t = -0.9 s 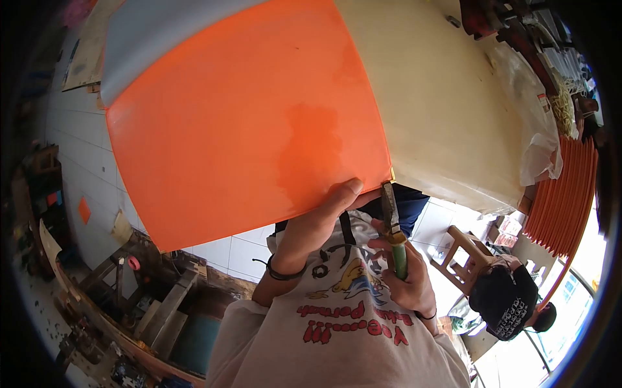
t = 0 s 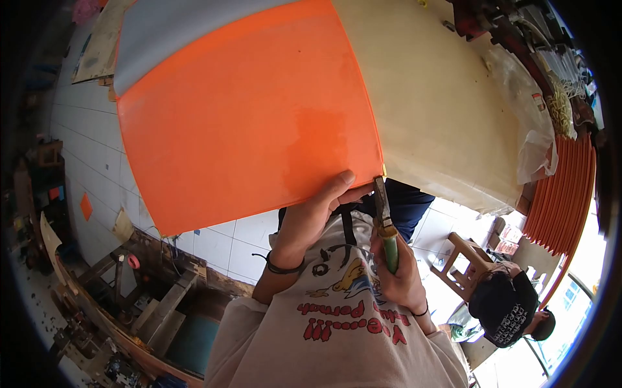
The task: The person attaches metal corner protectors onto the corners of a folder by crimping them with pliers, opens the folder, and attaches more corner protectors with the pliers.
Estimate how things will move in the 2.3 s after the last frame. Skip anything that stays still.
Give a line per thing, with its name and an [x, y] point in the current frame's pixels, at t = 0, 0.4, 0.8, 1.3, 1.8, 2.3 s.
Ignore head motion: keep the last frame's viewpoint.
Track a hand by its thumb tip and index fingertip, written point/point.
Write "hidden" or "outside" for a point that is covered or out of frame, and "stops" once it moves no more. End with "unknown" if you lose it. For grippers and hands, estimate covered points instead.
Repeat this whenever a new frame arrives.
right hand: [385, 262]/[374, 245] [375, 250]/[377, 239] [373, 255]/[381, 222] [372, 253]/[372, 239] [376, 252]/[371, 235] [378, 250]/[375, 241]

